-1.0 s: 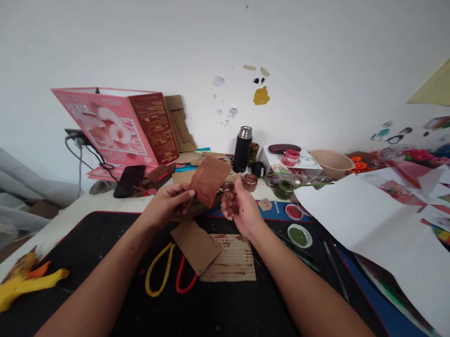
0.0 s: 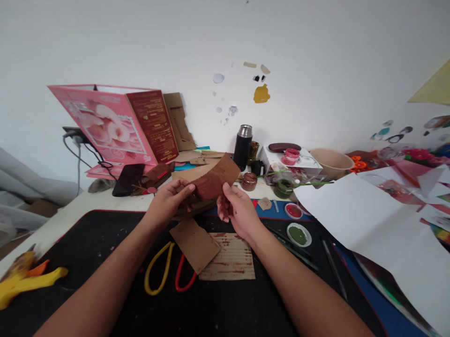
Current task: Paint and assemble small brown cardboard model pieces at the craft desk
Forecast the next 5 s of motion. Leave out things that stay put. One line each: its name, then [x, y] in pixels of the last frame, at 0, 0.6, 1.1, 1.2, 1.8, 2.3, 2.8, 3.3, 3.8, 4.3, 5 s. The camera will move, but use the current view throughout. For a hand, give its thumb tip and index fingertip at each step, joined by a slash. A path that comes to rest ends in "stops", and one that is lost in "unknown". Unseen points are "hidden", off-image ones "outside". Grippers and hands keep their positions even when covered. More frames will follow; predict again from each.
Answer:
brown painted curved cardboard strip: [217, 179] [214, 181] [212, 187] [213, 187] [209, 191] [208, 186] [203, 186] [201, 187] [195, 192] [201, 195] [200, 199]
left hand: [200, 185]/[192, 191] [193, 187]/[189, 193] [196, 186]/[187, 193] [196, 187]/[187, 193] [189, 185]/[186, 187] [182, 180]/[183, 187] [177, 177]/[173, 185] [176, 179]/[172, 187] [169, 174]/[159, 194] [176, 180]/[171, 191] [179, 186]/[175, 191]
right hand: [225, 181]/[223, 198] [234, 178]/[224, 196] [236, 175]/[238, 194] [237, 176]/[238, 194] [233, 178]/[236, 193] [237, 176]/[239, 190] [229, 179]/[234, 193] [228, 180]/[233, 195] [228, 179]/[231, 197] stops

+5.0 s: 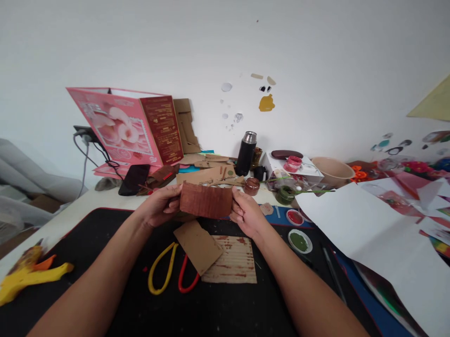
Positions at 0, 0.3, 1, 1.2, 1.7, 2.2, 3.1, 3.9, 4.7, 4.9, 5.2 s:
brown painted curved cardboard strip: [206, 201] [205, 202] [209, 206] [212, 199] [212, 191] [194, 185] [202, 193] [202, 194] [206, 197] [210, 196] [214, 198]
left hand: [187, 188]/[182, 193] [186, 189]/[181, 194] [199, 188]/[193, 190] [194, 183]/[197, 189] [213, 206]/[208, 175] [194, 189]/[188, 175] [202, 199]/[201, 185] [203, 205]/[200, 184] [196, 212]/[199, 183] [196, 211]/[202, 183] [197, 213]/[206, 188]
right hand: [233, 186]/[236, 202] [231, 187]/[235, 203] [229, 187]/[232, 205] [231, 186]/[235, 203] [231, 185]/[230, 200] [230, 185]/[223, 197] [233, 183]/[224, 197] [227, 186]/[219, 198] [223, 191]/[221, 198] [228, 187]/[225, 195] [227, 188]/[230, 202]

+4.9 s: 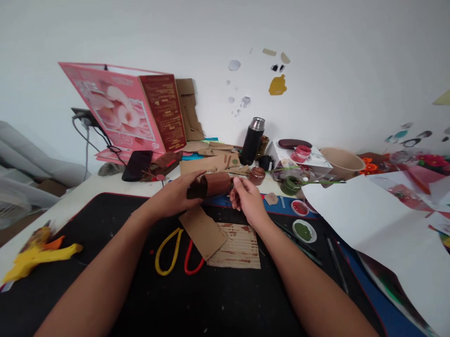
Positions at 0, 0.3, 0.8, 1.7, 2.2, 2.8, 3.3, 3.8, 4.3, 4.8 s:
brown painted curved cardboard strip: [214, 184] [219, 186] [218, 189] [216, 193] [213, 194] [209, 187] [209, 189] [207, 187] [200, 177] [202, 177]
cardboard boat hull with green interior: hidden hidden hidden hidden [207, 206] [208, 204] [207, 206] [208, 203] [211, 190] [215, 190]
left hand: [201, 198]/[207, 171] [202, 200]/[210, 176] [202, 201]/[210, 175] [202, 197]/[210, 187] [202, 194]/[208, 188] [210, 189]/[211, 186] [205, 192]/[208, 190] [204, 191]/[207, 189] [208, 184]/[208, 178] [213, 186]/[213, 175]
right hand: [234, 175]/[230, 184] [233, 176]/[235, 191] [227, 181]/[236, 195] [224, 182]/[233, 198] [222, 184]/[229, 199] [223, 183]/[224, 192] [221, 187]/[226, 201] [222, 185]/[222, 196] [231, 179]/[227, 187] [229, 177]/[228, 189]

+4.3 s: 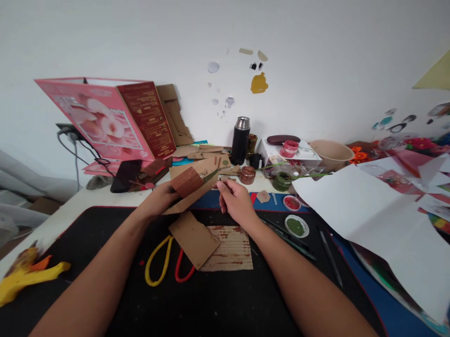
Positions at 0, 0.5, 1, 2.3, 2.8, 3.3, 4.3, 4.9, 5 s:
brown painted curved cardboard strip: [187, 182] [188, 182] [192, 181] [201, 188] [201, 188] [200, 179] [207, 164] [201, 175] [200, 177]
cardboard boat hull with green interior: [194, 195] [197, 194] [198, 196] [209, 200] [207, 201] [205, 193] [206, 177] [206, 186] [206, 188]
left hand: [194, 189]/[196, 182] [197, 190]/[200, 178] [195, 191]/[199, 184] [194, 189]/[197, 178] [192, 185]/[195, 178] [179, 181]/[184, 160] [190, 184]/[189, 170] [184, 180]/[183, 162] [187, 183]/[185, 162]
right hand: [217, 181]/[215, 190] [214, 180]/[216, 191] [217, 178]/[221, 193] [220, 177]/[223, 192] [219, 177]/[222, 192] [223, 175]/[222, 188] [226, 175]/[228, 188] [225, 176]/[225, 187] [224, 176]/[225, 187]

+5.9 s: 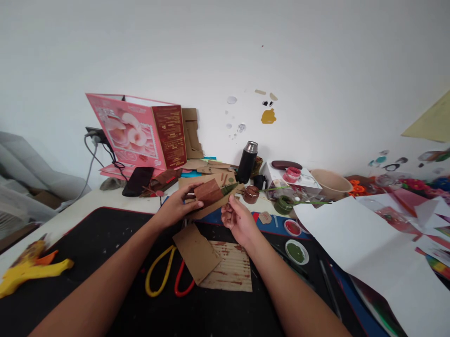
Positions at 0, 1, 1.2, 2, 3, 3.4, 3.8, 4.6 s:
brown painted curved cardboard strip: [208, 193] [214, 187] [215, 187] [209, 193] [211, 195] [209, 195] [208, 195] [224, 191]
cardboard boat hull with green interior: [214, 203] [214, 199] [215, 199] [218, 200] [220, 202] [218, 204] [216, 205] [224, 217]
left hand: [205, 202]/[206, 184] [187, 181]/[195, 180] [188, 182]/[195, 180] [214, 213]/[212, 178] [210, 210]/[211, 185] [207, 203]/[208, 186] [203, 199]/[204, 186] [180, 180]/[184, 173]
right hand: [231, 194]/[229, 205] [234, 191]/[232, 203] [235, 192]/[232, 202] [229, 195]/[228, 205] [231, 195]/[229, 204] [230, 195]/[228, 205] [229, 196]/[226, 206] [234, 192]/[227, 196]

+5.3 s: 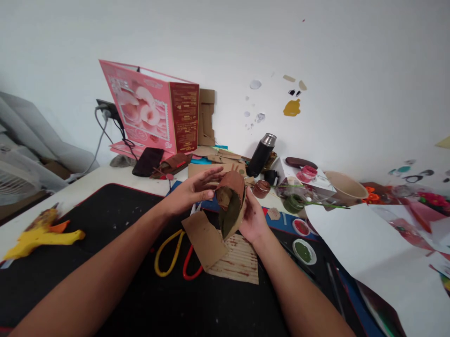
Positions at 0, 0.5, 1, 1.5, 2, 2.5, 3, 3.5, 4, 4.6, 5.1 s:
brown painted curved cardboard strip: [232, 185] [230, 187] [229, 188] [226, 191] [227, 188] [225, 187] [223, 186] [220, 188] [220, 187] [219, 188] [217, 184]
cardboard boat hull with green interior: [231, 213] [229, 216] [230, 216] [227, 219] [227, 214] [225, 208] [222, 205] [220, 205] [220, 204] [219, 203] [219, 200]
left hand: [216, 194]/[225, 168] [216, 191]/[225, 171] [216, 195]/[224, 175] [216, 198]/[224, 177] [215, 198]/[224, 176] [213, 192]/[213, 183] [210, 184]/[210, 180] [214, 184]/[212, 176] stops
right hand: [246, 184]/[232, 188] [243, 186]/[231, 189] [243, 187]/[232, 189] [243, 186]/[228, 190] [244, 186]/[233, 194] [247, 184]/[240, 203] [247, 184]/[235, 200] [242, 187]/[232, 198] stops

